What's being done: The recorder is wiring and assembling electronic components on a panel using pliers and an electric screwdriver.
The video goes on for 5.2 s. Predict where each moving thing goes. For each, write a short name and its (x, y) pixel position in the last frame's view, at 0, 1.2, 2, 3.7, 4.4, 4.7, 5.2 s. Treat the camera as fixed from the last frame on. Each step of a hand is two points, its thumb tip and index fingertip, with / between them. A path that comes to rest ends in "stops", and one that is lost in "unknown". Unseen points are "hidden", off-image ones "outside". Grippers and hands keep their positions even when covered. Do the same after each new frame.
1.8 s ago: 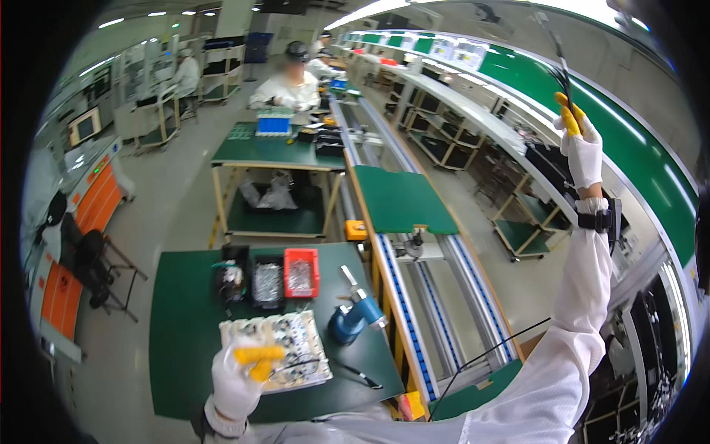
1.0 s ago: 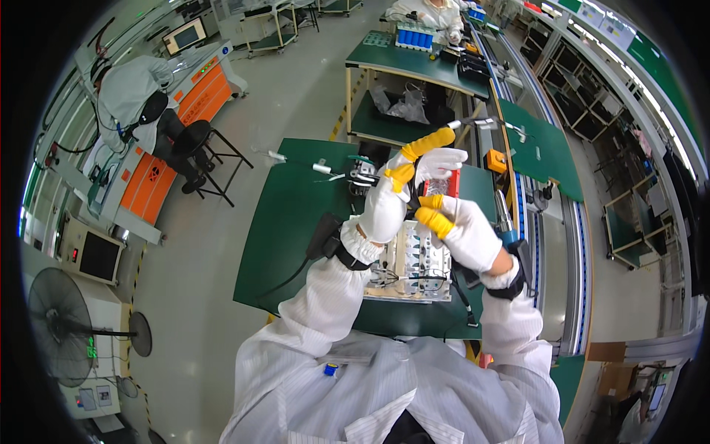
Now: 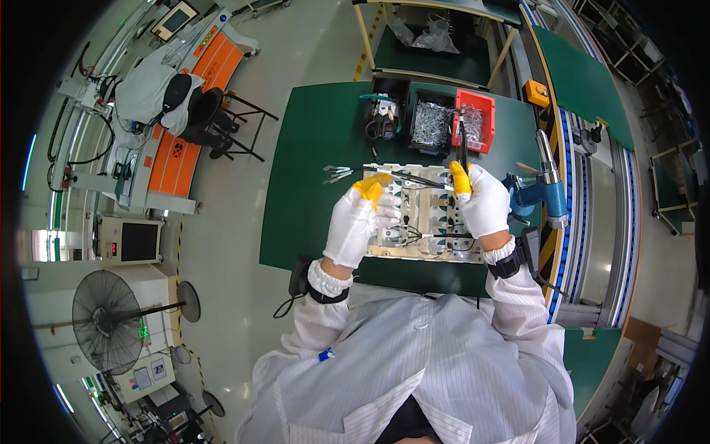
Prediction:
black wire harness with white connectors: (427, 182) (452, 173) (441, 175) (454, 177) (429, 155) stops
left hand: (368, 189)/(384, 183) (418, 191)/(415, 184) (419, 193)/(427, 179) (434, 196)/(421, 169) stops
right hand: (457, 182)/(464, 172) (482, 185)/(491, 184) (449, 197)/(451, 185) (459, 205)/(459, 196) (428, 115)/(431, 107) (432, 121)/(432, 115) (425, 105)/(432, 99)

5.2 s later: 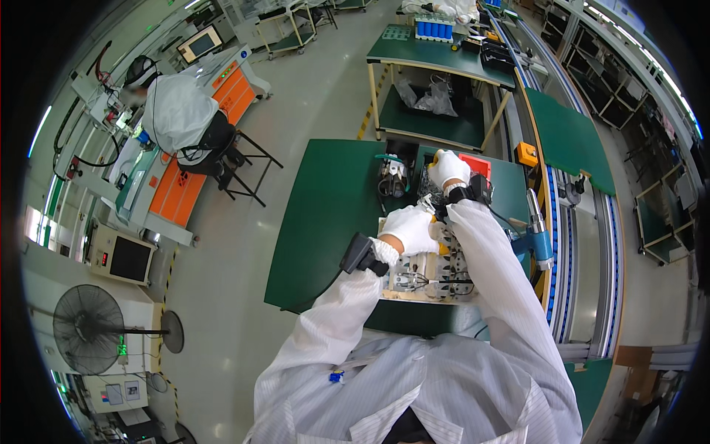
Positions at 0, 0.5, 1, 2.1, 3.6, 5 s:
black wire harness with white connectors: (436, 211) (438, 209) (457, 225) (460, 228) (464, 227) (457, 239)
blue pneumatic rivet gun: (534, 243) (534, 243) (534, 243) (534, 243) (534, 229) (515, 238)
right hand: (432, 166)/(438, 161) (437, 163)/(441, 157) (451, 196)/(453, 182) (457, 254)/(459, 245) (503, 220)/(499, 221) (481, 254)/(487, 256)

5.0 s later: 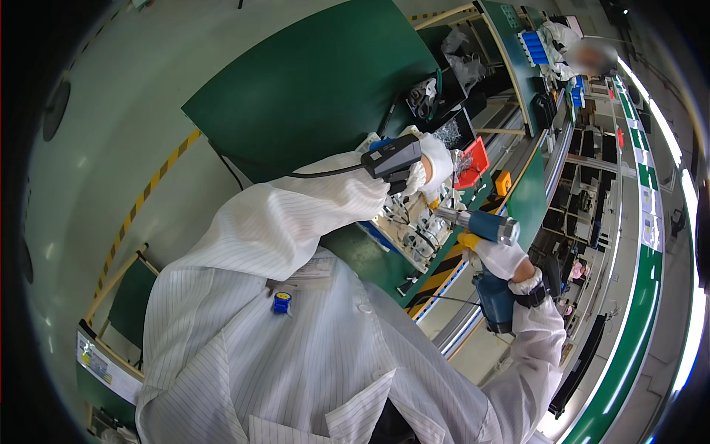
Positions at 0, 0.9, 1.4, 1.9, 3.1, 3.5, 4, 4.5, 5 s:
black wire harness with white connectors: (442, 202) (453, 190) (440, 200) (437, 201) (458, 198) (451, 201) (458, 196) (455, 195) (457, 188)
blue pneumatic rivet gun: (494, 250) (476, 202) (475, 204) (462, 268) (499, 247) stops
left hand: (429, 202)/(430, 172) (431, 200)/(435, 166) (421, 196)/(426, 164) (420, 195)/(424, 161) (456, 202)/(448, 189) (443, 196)/(438, 186) (446, 189)/(448, 180) (447, 187)/(446, 178) (445, 177)/(443, 170)
right hand: (465, 238)/(464, 243) (483, 187)/(484, 184) (478, 187)/(478, 185) (475, 261)/(476, 259) (447, 210)/(447, 202) (446, 208)/(449, 203) (455, 203)/(444, 200) (448, 206)/(456, 202) (450, 201)/(453, 198)

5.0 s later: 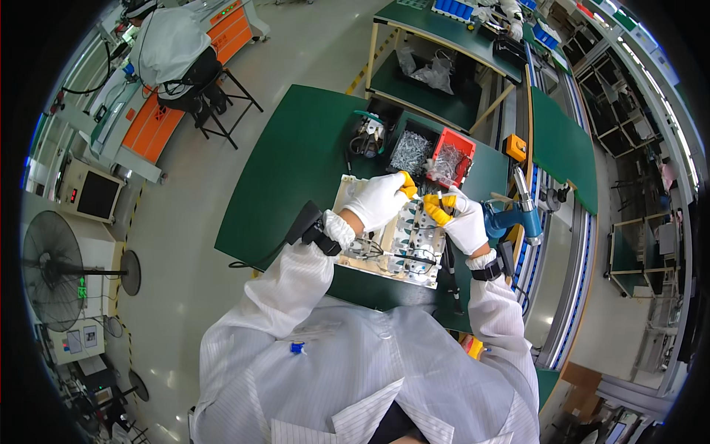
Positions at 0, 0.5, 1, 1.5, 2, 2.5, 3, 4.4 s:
black wire harness with white connectors: (427, 193) (432, 205) (432, 205) (434, 209) (415, 199) (427, 209) (426, 207) (436, 215)
left hand: (405, 192)/(404, 187) (408, 233)/(400, 225) (411, 233)/(401, 226) (411, 231)/(405, 226) (410, 234)/(405, 226) (411, 231)/(405, 225) (413, 229)/(409, 225) (408, 233)/(405, 215)
right hand: (430, 209)/(433, 203) (430, 211)/(437, 204) (431, 212)/(438, 205) (448, 159)/(443, 159) (408, 150)/(415, 145) (406, 134)/(403, 127) (423, 195)/(424, 191) (506, 232)/(510, 234)

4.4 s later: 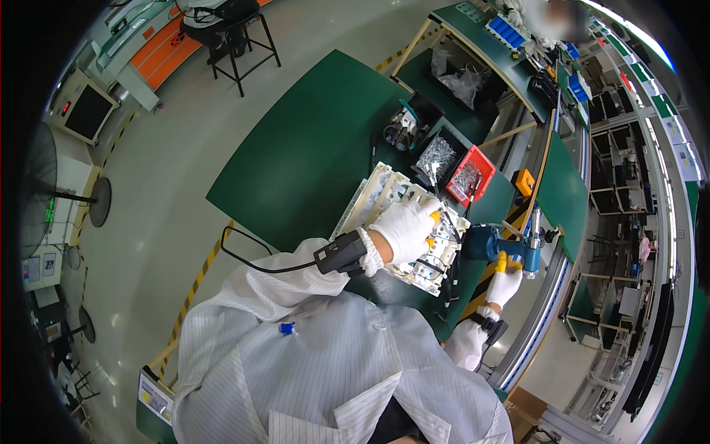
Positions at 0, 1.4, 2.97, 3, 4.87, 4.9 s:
blue pneumatic rivet gun: (508, 248) (507, 233) (505, 218) (504, 217) (519, 229) (519, 229)
left hand: (422, 237)/(423, 218) (431, 240)/(426, 221) (442, 210)/(439, 207) (440, 210)/(438, 208) (414, 199)/(415, 191) (414, 200)/(416, 192)
right hand: (499, 258)/(502, 261) (479, 227)/(479, 229) (509, 191)/(507, 194) (507, 190)/(504, 193) (469, 231)/(477, 222) (465, 227)/(472, 217)

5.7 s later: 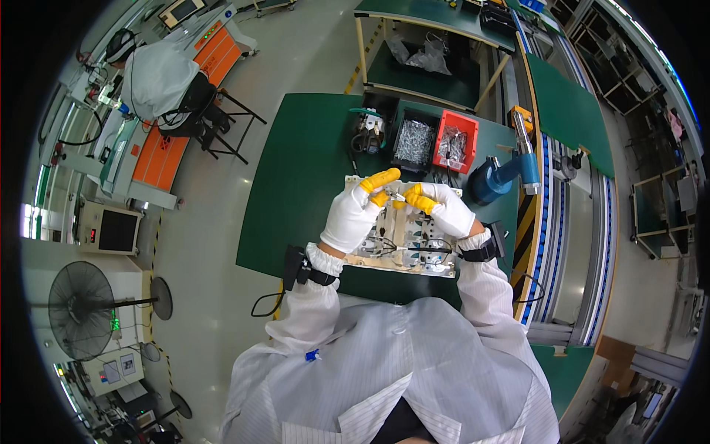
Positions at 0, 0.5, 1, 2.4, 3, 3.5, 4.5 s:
left hand: (385, 197)/(389, 175) (379, 199)/(377, 193) (389, 198)/(382, 189) (387, 195)/(383, 189) (381, 195)/(383, 187) (377, 194)/(384, 196) (382, 190)/(384, 188)
right hand: (411, 200)/(402, 202) (409, 198)/(402, 199) (405, 203)/(401, 201) (411, 196)/(408, 191) (420, 189)/(414, 182) (407, 211)/(415, 202) (419, 194)/(422, 188)

